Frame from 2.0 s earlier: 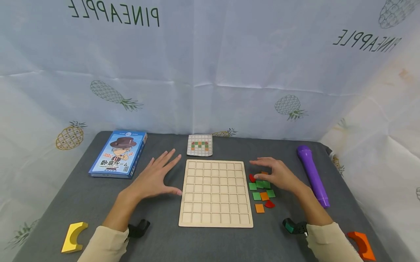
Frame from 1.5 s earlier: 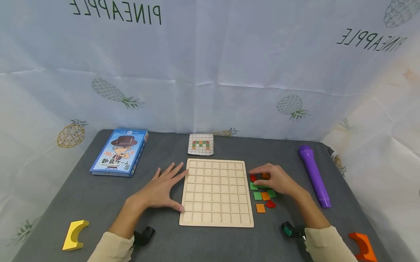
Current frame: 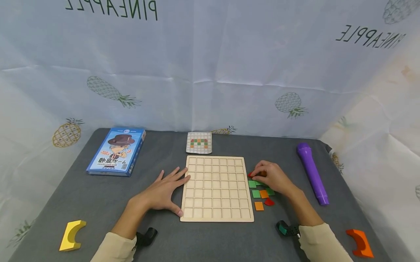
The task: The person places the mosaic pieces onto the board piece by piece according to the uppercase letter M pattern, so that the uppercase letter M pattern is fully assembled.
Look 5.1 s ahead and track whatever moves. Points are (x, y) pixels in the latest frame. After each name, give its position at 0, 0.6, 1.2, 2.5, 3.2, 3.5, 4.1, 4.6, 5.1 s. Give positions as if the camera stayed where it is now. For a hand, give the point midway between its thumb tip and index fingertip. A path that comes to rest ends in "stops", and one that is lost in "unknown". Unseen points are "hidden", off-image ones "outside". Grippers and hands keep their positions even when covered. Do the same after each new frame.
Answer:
red quarter-circle mosaic piece: (250, 175) (251, 171) (239, 171) (208, 177) (199, 177) stops
right hand: (253, 180) (252, 175) (239, 173) (207, 177) (199, 179) stops

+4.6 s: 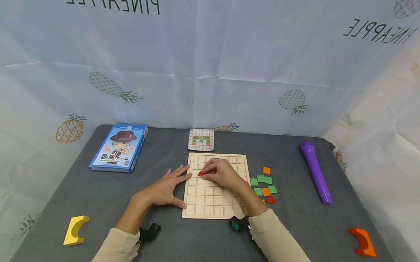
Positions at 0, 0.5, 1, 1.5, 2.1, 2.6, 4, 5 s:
right hand: (200, 177) (202, 177) (201, 177) (202, 177) (202, 176) (216, 174) (262, 180) (262, 182)

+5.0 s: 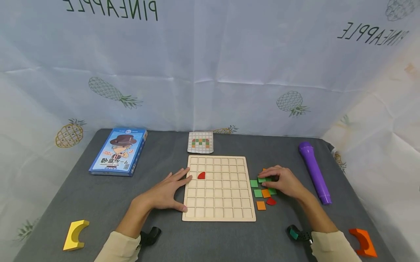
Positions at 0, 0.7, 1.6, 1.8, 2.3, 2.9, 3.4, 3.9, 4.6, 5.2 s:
green square mosaic piece: (262, 180) (257, 171) (232, 174) (225, 174) (214, 173) (210, 174) stops
right hand: (261, 183) (257, 175) (232, 177) (226, 177) (214, 176) (209, 177) stops

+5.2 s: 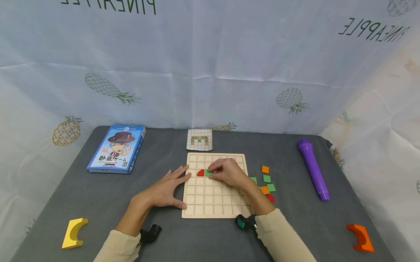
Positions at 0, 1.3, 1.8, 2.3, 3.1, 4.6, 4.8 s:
right hand: (208, 177) (234, 173) (258, 166) (265, 171) (267, 175) stops

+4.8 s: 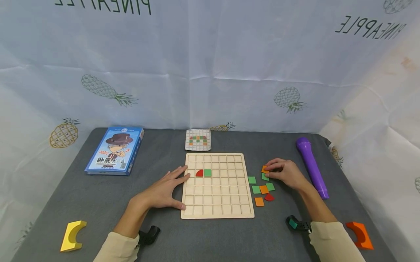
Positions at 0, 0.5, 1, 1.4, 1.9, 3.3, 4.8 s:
orange square mosaic piece: (265, 170) (263, 168) (256, 170) (246, 170) (231, 170) (216, 173) (216, 173)
right hand: (267, 175) (265, 170) (257, 172) (247, 172) (231, 172) (214, 175) (218, 174)

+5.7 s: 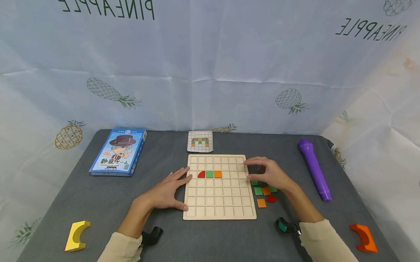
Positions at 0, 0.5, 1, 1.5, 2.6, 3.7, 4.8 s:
green square mosaic piece: (267, 178) (267, 178) (267, 178) (267, 178) (270, 180) (263, 173) (239, 172)
right hand: (247, 172) (266, 173) (271, 180) (269, 181) (269, 183) (265, 176) (240, 176)

